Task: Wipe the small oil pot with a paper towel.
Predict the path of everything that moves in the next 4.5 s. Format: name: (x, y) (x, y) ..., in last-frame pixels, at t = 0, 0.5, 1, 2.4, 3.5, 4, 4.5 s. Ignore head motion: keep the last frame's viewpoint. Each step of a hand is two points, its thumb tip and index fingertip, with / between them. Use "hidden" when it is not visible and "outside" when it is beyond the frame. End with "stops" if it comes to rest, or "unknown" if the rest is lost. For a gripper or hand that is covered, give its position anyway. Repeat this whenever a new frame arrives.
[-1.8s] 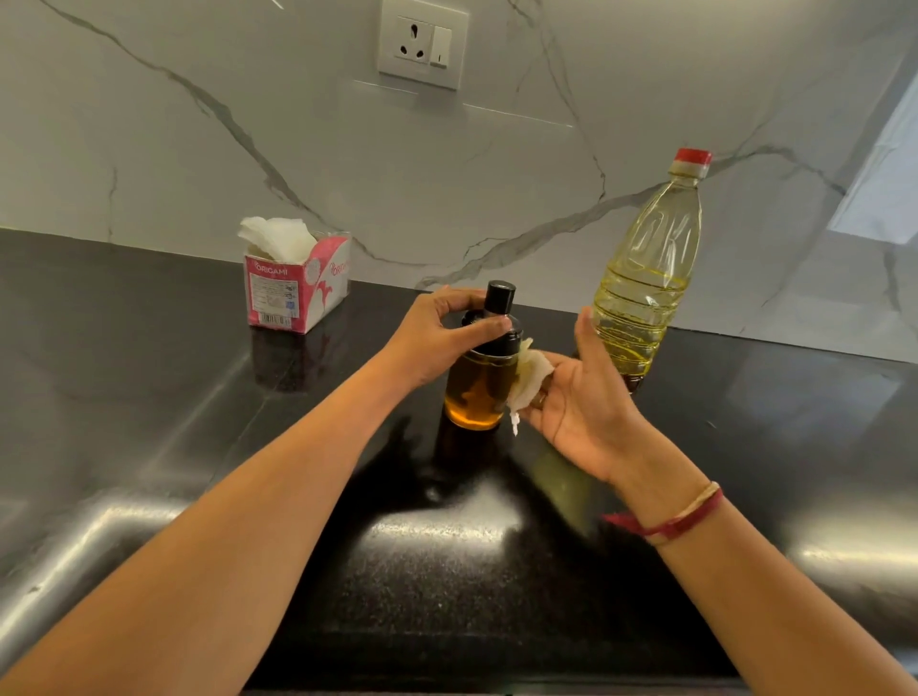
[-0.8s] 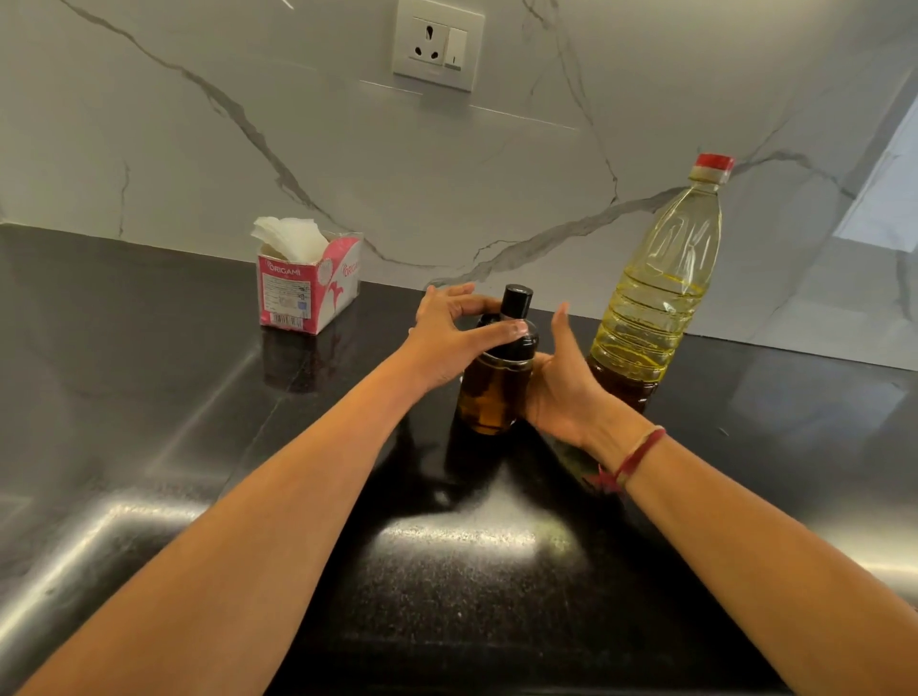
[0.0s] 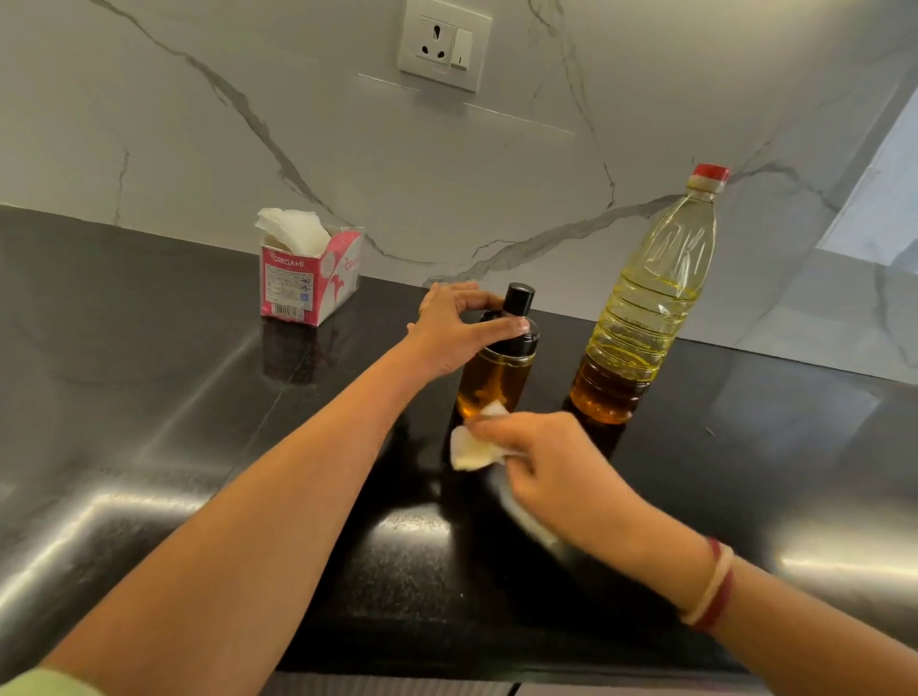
crumpled white paper towel: (476, 442) (461, 405) (449, 377) (453, 377) (444, 378) (467, 407) (536, 358)
right hand: (494, 464)/(453, 427) (469, 394)/(446, 343) (474, 444)/(466, 412) (521, 289)/(465, 333) (439, 411)/(425, 404) (487, 441)/(469, 422) (526, 367)/(504, 348)

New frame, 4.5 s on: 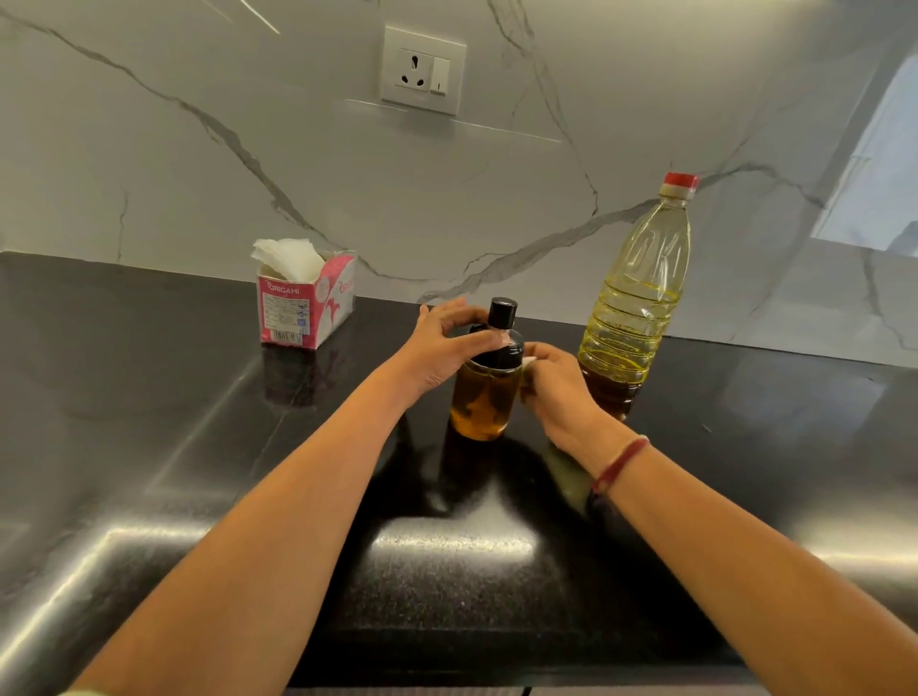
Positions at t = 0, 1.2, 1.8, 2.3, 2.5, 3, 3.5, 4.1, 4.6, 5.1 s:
crumpled white paper towel: (528, 367) (574, 322) (547, 341) (530, 370) (525, 370) (527, 387) (542, 343) (531, 363) (512, 363) (521, 325)
right hand: (519, 377)/(496, 360) (580, 291)/(573, 287) (536, 312)/(543, 323) (543, 333)/(540, 336) (534, 326)/(503, 347) (517, 360)/(513, 358) (546, 317)/(544, 316) (525, 335)/(524, 326) (522, 375)/(535, 314) (527, 315)/(525, 299)

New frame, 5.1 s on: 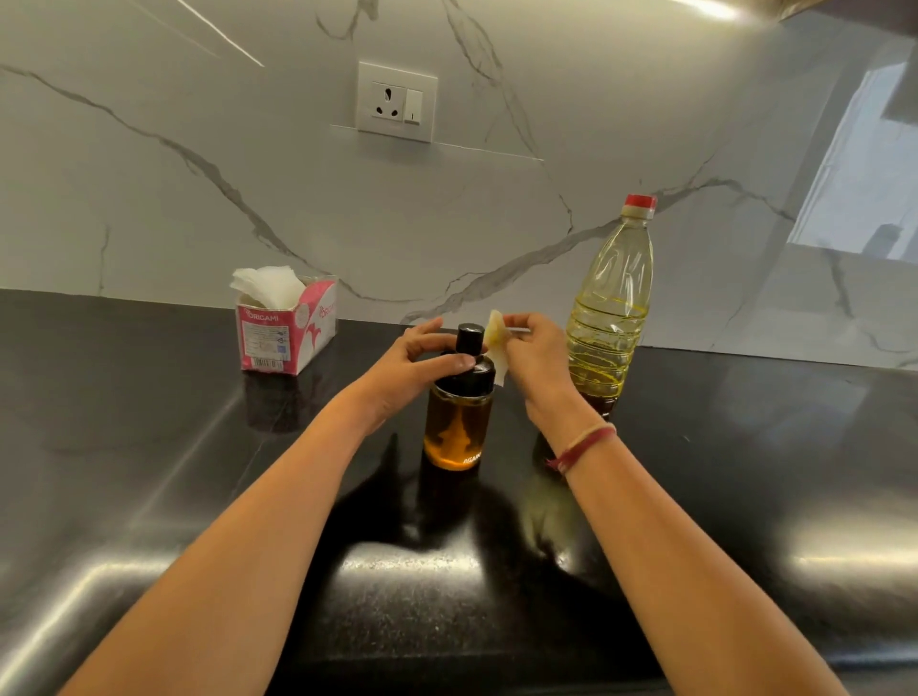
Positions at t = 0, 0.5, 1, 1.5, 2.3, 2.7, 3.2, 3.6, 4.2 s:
small glass oil pot with black lid: (459, 409) (458, 409) (449, 411) (454, 440) (456, 411) (467, 412) (468, 413) (484, 412) (480, 413)
crumpled white paper towel: (496, 344) (500, 380) (491, 404) (464, 328) (493, 363) (509, 363) (459, 346) (481, 360) (522, 385)
left hand: (484, 372)/(492, 351) (476, 366)/(488, 347) (479, 364)/(485, 346) (476, 413)/(474, 370) (492, 412)/(488, 351) (496, 421)/(488, 354) (485, 366)/(463, 330) (479, 363)/(478, 333) (477, 361)/(493, 353)
right hand: (501, 335)/(499, 319) (502, 371)/(497, 350) (506, 392)/(500, 361) (451, 383)/(428, 362) (500, 408)/(476, 389) (519, 361)/(505, 351) (485, 319)/(447, 342) (511, 351)/(486, 349) (510, 397)/(513, 358)

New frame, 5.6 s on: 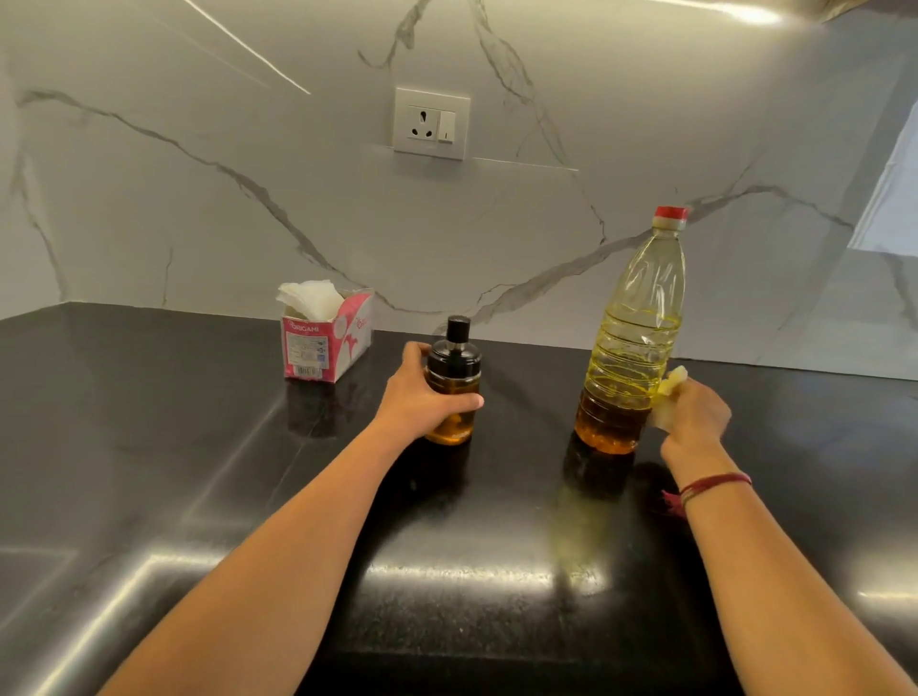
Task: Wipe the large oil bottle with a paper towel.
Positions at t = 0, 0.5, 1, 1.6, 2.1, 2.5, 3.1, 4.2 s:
small glass oil pot with black lid: (453, 390) (403, 378) (383, 381) stops
crumpled white paper towel: (667, 397) (654, 390) (641, 382) (599, 380) (545, 391) (552, 414) (640, 130) (528, 186)
large plastic oil bottle with red cap: (634, 337) (634, 337) (629, 337) (588, 337) (534, 335) (530, 334) (525, 332) (520, 328)
left hand: (483, 396)/(439, 353) (432, 381)/(377, 347) (406, 303)/(356, 297) (519, 390)/(477, 333) (544, 422)/(509, 360) (540, 431)/(505, 363) stops

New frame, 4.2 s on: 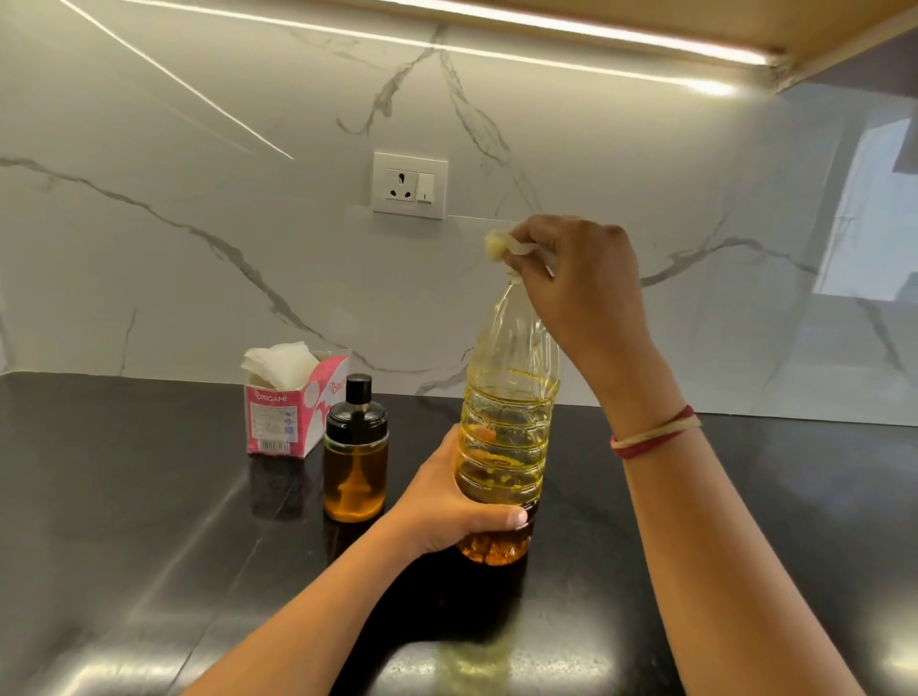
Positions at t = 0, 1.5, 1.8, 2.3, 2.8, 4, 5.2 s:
crumpled white paper towel: (509, 247) (593, 261) (526, 254) (551, 266) (543, 245) (567, 279) (578, 253)
large plastic oil bottle with red cap: (509, 406) (524, 418) (521, 417) (525, 415) (519, 412) (527, 415) (536, 422)
left hand: (537, 514)/(500, 430) (544, 523)/(517, 433) (543, 523)/(516, 432) (545, 523)/(518, 434) (547, 518)/(514, 432) (545, 526)/(520, 437) (550, 535)/(529, 440)
right hand: (501, 238)/(503, 241) (588, 246)/(584, 236) (556, 229)/(514, 243) (555, 263)/(532, 243) (552, 251)/(546, 264) (555, 268)/(537, 247) (588, 237)/(565, 213)

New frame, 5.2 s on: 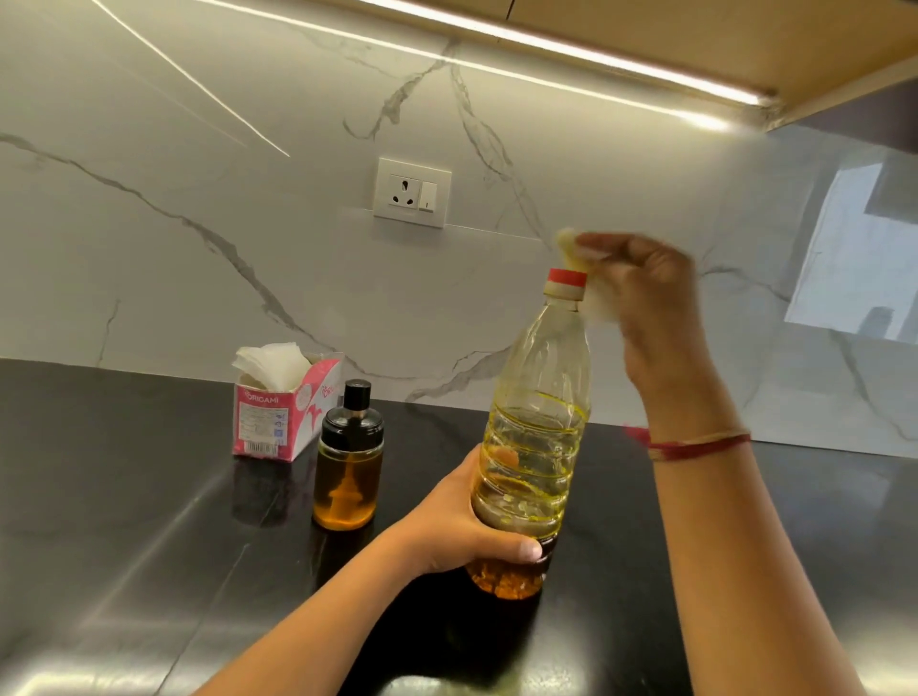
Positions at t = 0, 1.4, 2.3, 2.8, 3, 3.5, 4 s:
crumpled white paper towel: (585, 273) (586, 251) (549, 273) (549, 277) (570, 283) (590, 282) (592, 268)
right hand: (596, 258)/(575, 234) (583, 217)/(566, 209) (533, 258)/(563, 260) (550, 272)/(534, 259) (569, 276)/(543, 256) (570, 290)/(570, 279) (581, 264)/(544, 249)

